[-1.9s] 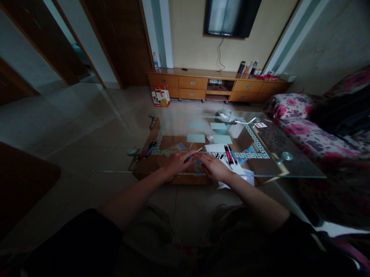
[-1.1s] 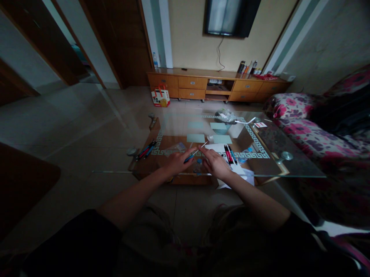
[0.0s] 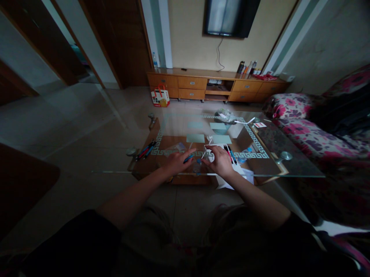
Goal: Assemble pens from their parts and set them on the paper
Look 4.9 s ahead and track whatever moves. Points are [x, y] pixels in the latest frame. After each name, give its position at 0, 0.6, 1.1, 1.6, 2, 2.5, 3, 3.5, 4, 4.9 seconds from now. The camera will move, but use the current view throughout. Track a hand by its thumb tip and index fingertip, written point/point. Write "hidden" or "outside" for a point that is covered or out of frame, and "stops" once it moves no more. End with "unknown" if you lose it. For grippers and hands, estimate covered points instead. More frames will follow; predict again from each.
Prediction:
left hand: [192, 159]/[195, 150] [191, 159]/[194, 150] [191, 160]/[194, 152] [191, 160]/[195, 152] [191, 160]/[195, 152] [191, 161]/[195, 152] [191, 160]/[195, 152] [192, 161]/[195, 152] [195, 165]/[196, 162] [193, 161]/[195, 155]
right hand: [204, 159]/[206, 147] [210, 158]/[208, 148] [210, 162]/[206, 156] [210, 162]/[207, 155] [214, 164]/[207, 156] [214, 163]/[207, 157] [214, 161]/[208, 158] [211, 158]/[207, 153] [200, 160]/[198, 159] [201, 162]/[199, 160]

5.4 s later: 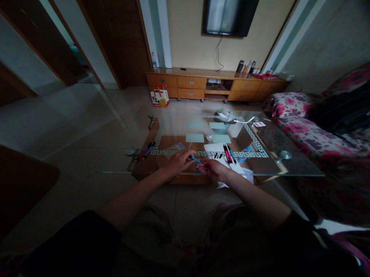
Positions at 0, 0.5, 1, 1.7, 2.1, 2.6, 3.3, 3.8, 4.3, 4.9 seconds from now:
left hand: [194, 162]/[196, 154] [191, 160]/[193, 159] [192, 155]/[190, 155] [197, 161]/[196, 152] [199, 158]/[198, 149] [200, 155]/[200, 149] [196, 158]/[197, 153] [195, 166]/[193, 153] stops
right hand: [201, 162]/[197, 160] [203, 160]/[201, 158] [204, 159]/[203, 157] [205, 160]/[203, 159] [206, 158]/[203, 158] [206, 157]/[204, 158] [207, 160]/[206, 161] [205, 173]/[208, 175] [205, 173]/[208, 174] [205, 165]/[207, 165]

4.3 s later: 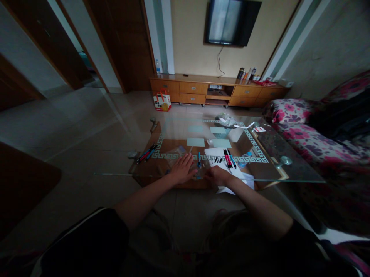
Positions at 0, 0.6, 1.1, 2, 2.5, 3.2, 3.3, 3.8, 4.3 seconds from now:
blue pen barrel: [199, 159] [198, 160] [197, 159] [193, 161] [196, 159] [198, 161] [198, 161] [197, 161] [191, 154]
left hand: [196, 171]/[194, 157] [197, 170]/[197, 156] [197, 168]/[199, 163] [188, 164]/[193, 163] [193, 163]/[196, 162] [194, 165]/[198, 164] [194, 166]/[198, 164] [196, 165]/[199, 164] [195, 160]/[192, 159]
right hand: [206, 177]/[208, 179] [205, 169]/[207, 169] [207, 167]/[202, 163] [206, 167]/[203, 166] [206, 159]/[205, 158] [206, 159]/[204, 159] [206, 159]/[204, 159] [208, 159]/[203, 157] [215, 157]/[212, 156]

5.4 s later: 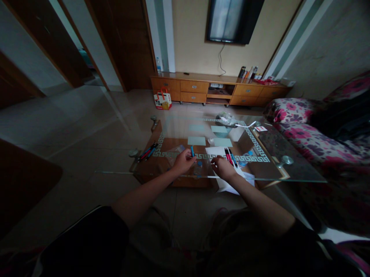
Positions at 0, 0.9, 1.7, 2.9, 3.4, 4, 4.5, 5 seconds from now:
blue pen barrel: [193, 152] [192, 152] [193, 152] [204, 165] stops
thin white pen refill: hidden hidden [214, 163] [213, 151] [208, 158] hidden hidden hidden
left hand: [197, 157]/[194, 156] [197, 157]/[194, 157] [197, 157]/[194, 157] [206, 175]/[205, 171] [205, 175]/[205, 174] [207, 171]/[205, 175] stops
right hand: [213, 165]/[211, 163] [214, 165]/[214, 167] [214, 170]/[216, 170] [215, 151]/[217, 151] [211, 154]/[211, 156] [209, 155]/[210, 157] stops

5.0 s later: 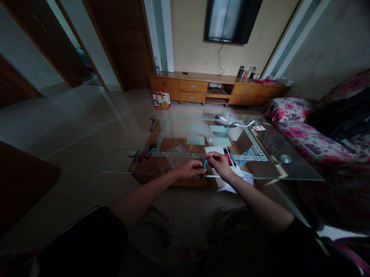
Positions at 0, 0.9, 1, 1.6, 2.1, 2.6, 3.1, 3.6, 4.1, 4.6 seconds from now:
left hand: [207, 172]/[204, 174] [204, 175]/[205, 156] [204, 175]/[205, 156] [203, 171]/[202, 153] [202, 169]/[200, 153] [202, 169]/[201, 153] [202, 169]/[201, 153] [202, 169]/[201, 153] [204, 174]/[205, 158] [203, 178]/[207, 162]
right hand: [207, 156]/[207, 158] [204, 159]/[203, 160] [204, 160]/[203, 161] [217, 149]/[215, 150] [215, 160]/[213, 153] [214, 163]/[212, 157] [214, 161]/[212, 159] [210, 154]/[209, 152] [208, 155]/[210, 152] [211, 152]/[211, 152]

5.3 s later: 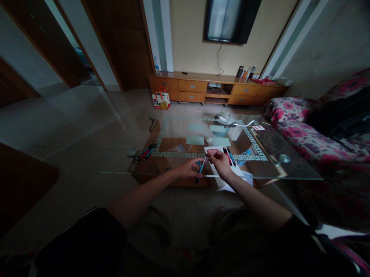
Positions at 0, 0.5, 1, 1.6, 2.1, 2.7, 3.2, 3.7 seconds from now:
right hand: [208, 154]/[208, 152] [207, 156]/[207, 152] [205, 158]/[205, 154] [204, 158]/[203, 159] [204, 158]/[203, 158] [223, 146]/[222, 147] [223, 148]/[223, 150] [216, 159]/[216, 154]

